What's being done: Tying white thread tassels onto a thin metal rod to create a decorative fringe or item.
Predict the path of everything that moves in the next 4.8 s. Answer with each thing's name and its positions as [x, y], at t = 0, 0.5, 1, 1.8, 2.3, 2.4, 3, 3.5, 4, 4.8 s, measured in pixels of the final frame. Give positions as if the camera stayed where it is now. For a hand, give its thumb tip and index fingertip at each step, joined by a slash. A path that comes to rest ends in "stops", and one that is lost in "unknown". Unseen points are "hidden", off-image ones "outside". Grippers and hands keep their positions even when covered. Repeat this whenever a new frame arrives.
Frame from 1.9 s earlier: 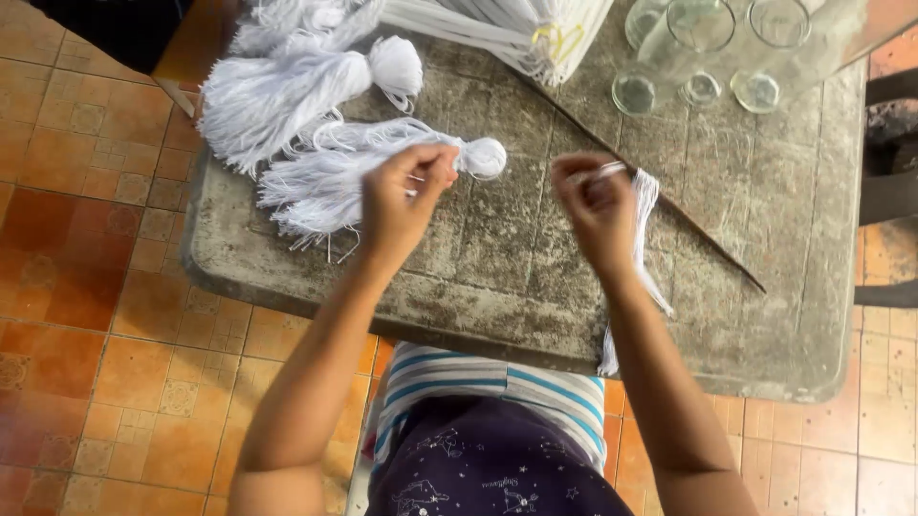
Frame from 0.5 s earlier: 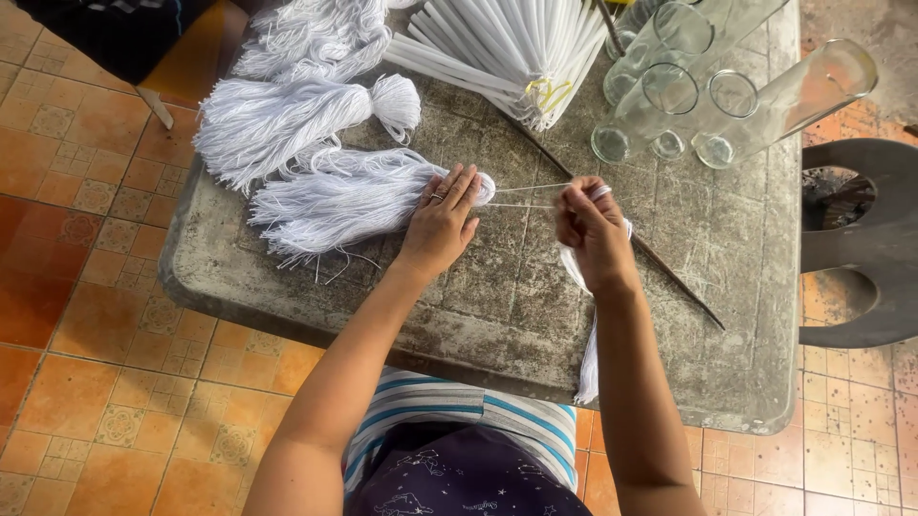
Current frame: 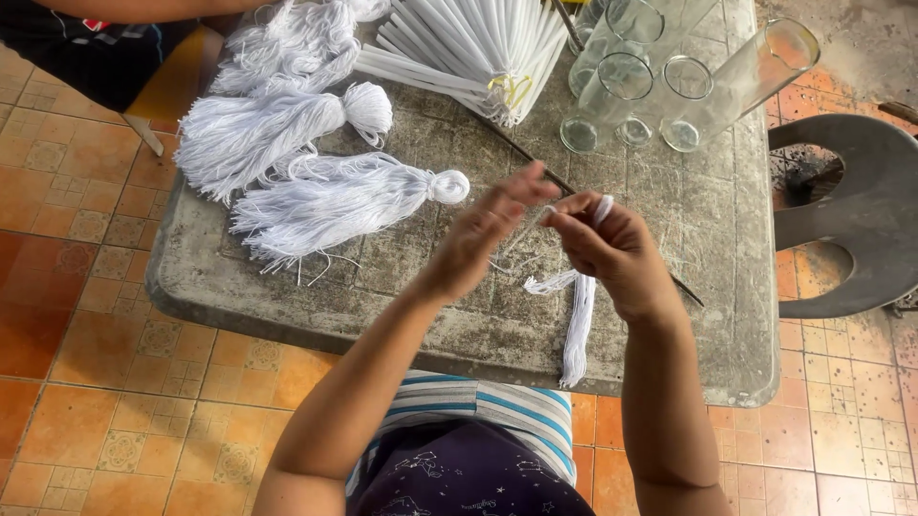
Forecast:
small bunch of white threads: [577, 269] [586, 274] [593, 283] [595, 285] [599, 277] [605, 276] [587, 270] [579, 278] [562, 255] [570, 267]
left hand: [511, 216]/[533, 175] [506, 261]/[515, 276] [410, 252]/[403, 252] [423, 263]/[415, 264] [412, 261]/[406, 267] [392, 254]/[386, 260] [555, 244]/[548, 206] [551, 217]/[550, 212] [516, 264]/[530, 254] [516, 243]/[523, 226]
right hand: [565, 223]/[554, 220] [601, 215]/[592, 215] [592, 231]/[591, 234] [590, 226]/[592, 229] [593, 228]/[597, 219] [593, 226]/[601, 216] [547, 224]/[557, 216] [521, 245]/[526, 233] [509, 250]/[510, 237] [526, 243]/[532, 240]

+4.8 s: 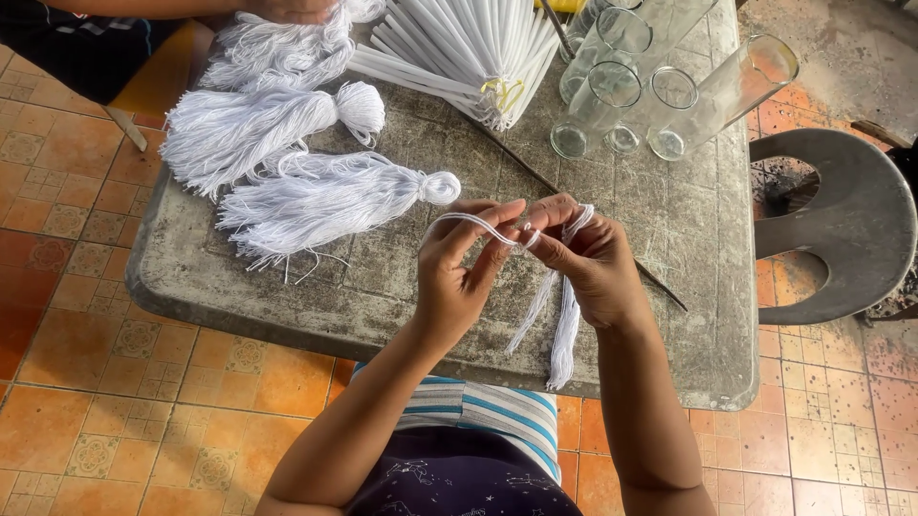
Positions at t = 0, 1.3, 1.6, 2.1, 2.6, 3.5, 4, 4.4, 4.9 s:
small bunch of white threads: [559, 258] [520, 273] [511, 274] [514, 274] [511, 274] [518, 251] [497, 251] [487, 217] [509, 213]
left hand: [507, 234]/[514, 216] [497, 230]/[498, 227] [493, 227]/[485, 232] [488, 217]/[482, 224] [480, 204]/[478, 213] [485, 211]/[479, 215] [502, 242]/[514, 241] [389, 256]/[398, 278] [443, 198]/[438, 191]
right hand: [517, 234]/[523, 231] [512, 227]/[511, 237] [506, 227]/[504, 237] [499, 229]/[495, 232] [502, 235]/[498, 233] [497, 225]/[496, 228] [486, 193]/[457, 199] [603, 136]/[592, 147] [449, 193]/[450, 185]

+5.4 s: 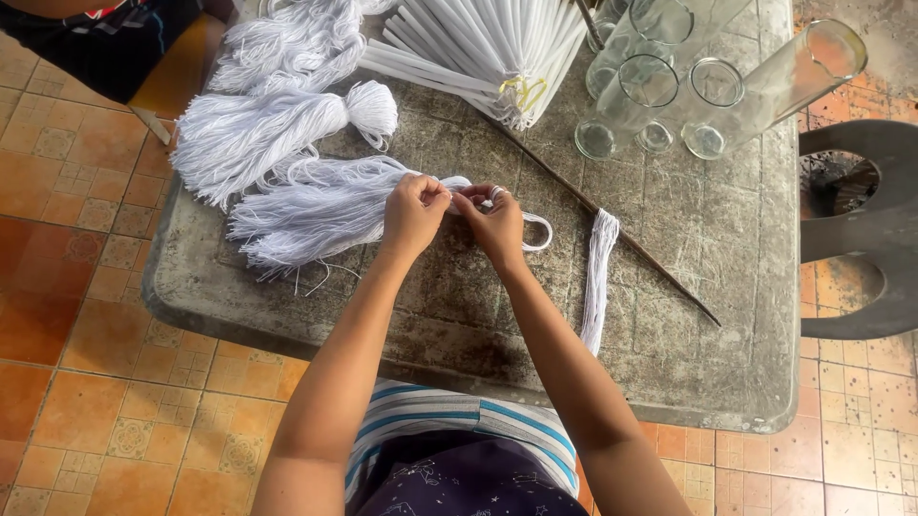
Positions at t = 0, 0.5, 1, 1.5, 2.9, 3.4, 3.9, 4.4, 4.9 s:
small bunch of white threads: [531, 226] [542, 243] [564, 279] [614, 312] [595, 304] [594, 304] [593, 303] [592, 304] [600, 305]
left hand: [445, 198]/[442, 200] [552, 209]/[557, 215] [551, 238]/[555, 231] [454, 273]/[453, 291] [415, 269]/[409, 271] [416, 271]/[408, 272] [404, 270]/[397, 273] [403, 266]/[395, 271] [385, 285]/[377, 286]
right hand: [453, 200]/[460, 197] [483, 200]/[485, 193] [543, 256]/[544, 248] [665, 236]/[650, 243] [612, 229]/[604, 237] [609, 229]/[603, 238] [608, 229]/[601, 237] [609, 229]/[604, 237] [614, 218]/[612, 226]

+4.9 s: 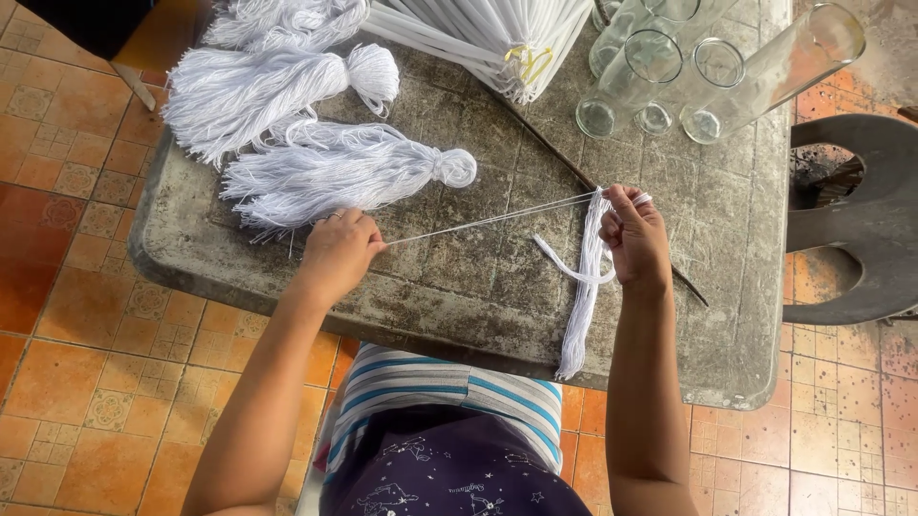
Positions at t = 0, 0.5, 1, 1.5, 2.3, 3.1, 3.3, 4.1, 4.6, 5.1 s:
small bunch of white threads: [597, 274] [571, 266] [550, 234] [551, 261] [565, 253] [550, 259] [548, 261] [537, 265] stops
left hand: [382, 250]/[374, 251] [538, 222]/[533, 208] [488, 226]/[491, 222] [522, 242]/[521, 226] [518, 239]/[522, 233] [523, 221]/[527, 213] [531, 225]/[541, 209] [503, 222]/[504, 217] [505, 225]/[504, 223] [491, 216]/[484, 205]
right hand: [614, 187]/[612, 196] [542, 206]/[545, 203] [497, 214]/[501, 204] [515, 244]/[516, 234] [534, 220]/[542, 222] [543, 228]/[540, 226] [545, 230]/[538, 229] [525, 217]/[516, 230] [522, 219]/[515, 229] [512, 230]/[510, 230]

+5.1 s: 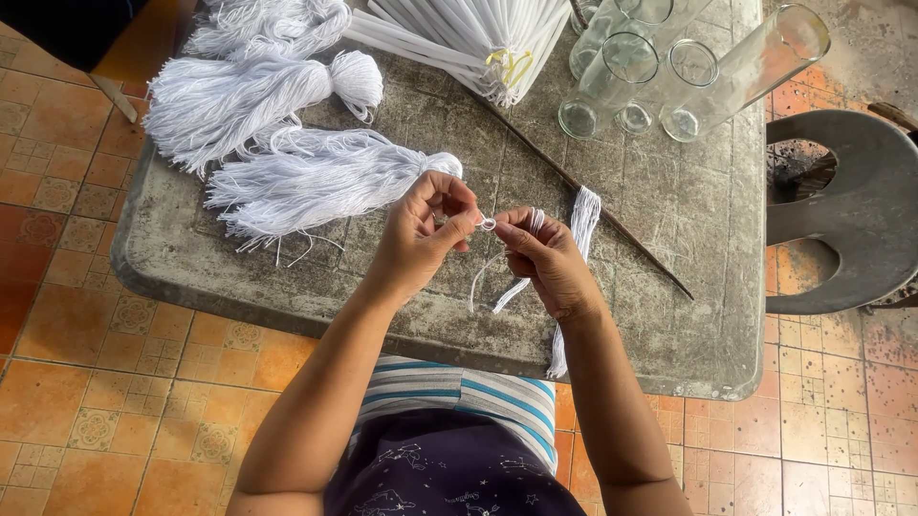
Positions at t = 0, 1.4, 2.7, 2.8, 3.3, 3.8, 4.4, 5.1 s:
small bunch of white threads: [524, 261] [502, 265] [509, 256] [509, 255] [509, 252] [507, 255] [507, 258] [514, 266]
left hand: [476, 214]/[469, 203] [512, 240]/[501, 225] [495, 230]/[496, 229] [495, 229]/[493, 229] [485, 223]/[486, 226] [471, 227]/[473, 226] [490, 248]/[493, 248] [522, 267]/[522, 278]
right hand: [498, 227]/[496, 228] [525, 202]/[515, 211] [500, 227]/[514, 181] [499, 226]/[515, 181] [504, 229]/[514, 186] [502, 250]/[507, 187] [514, 228]/[507, 207] [535, 218]/[515, 194]

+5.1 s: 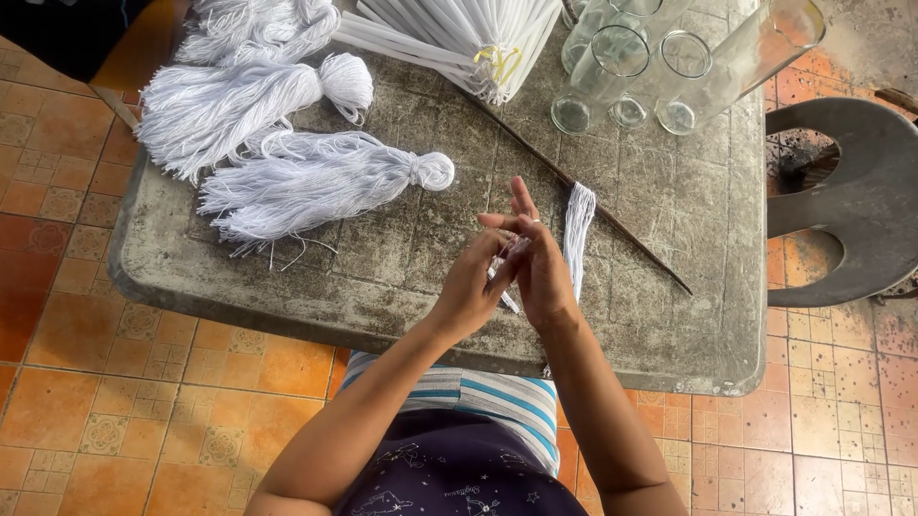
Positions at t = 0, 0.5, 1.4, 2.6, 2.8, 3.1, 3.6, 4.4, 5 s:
small bunch of white threads: [503, 264] [525, 238] [543, 223] [505, 218] [494, 208] [560, 281] [559, 254] stops
thin metal rod: [574, 188] [574, 188] [595, 228] [579, 223] stops
slim white thread tassel: [572, 277] [572, 277] [569, 293] [555, 285] stops
left hand: [512, 265]/[513, 276] [418, 245]/[420, 271] [392, 191]/[390, 188] [420, 224]/[416, 195] [419, 228]/[414, 196] [413, 227]/[417, 172] [431, 256]/[437, 267] [406, 257]/[399, 257] [399, 263]/[391, 264]
right hand: [520, 215]/[502, 191] [621, 192]/[607, 183] [563, 221]/[569, 215] [449, 203]/[449, 206] [498, 190]/[496, 194] [592, 255]/[588, 260] [618, 209]/[617, 214] [599, 230]/[600, 234] [595, 229]/[593, 222]

